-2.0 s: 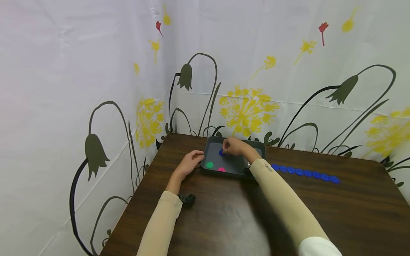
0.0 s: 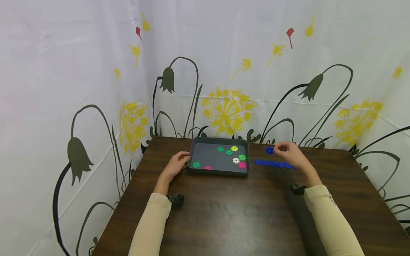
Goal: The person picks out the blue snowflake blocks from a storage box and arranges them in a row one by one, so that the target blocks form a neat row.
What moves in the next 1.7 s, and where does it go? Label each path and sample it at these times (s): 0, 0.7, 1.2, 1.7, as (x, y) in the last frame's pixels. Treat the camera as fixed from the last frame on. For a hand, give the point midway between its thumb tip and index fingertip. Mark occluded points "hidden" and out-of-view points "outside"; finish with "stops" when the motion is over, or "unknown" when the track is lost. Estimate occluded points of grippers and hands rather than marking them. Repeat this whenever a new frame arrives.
blue snowflake block: (270, 151) (306, 161) (321, 168) (319, 169)
right hand: (264, 151) (300, 162) (313, 171) (311, 171)

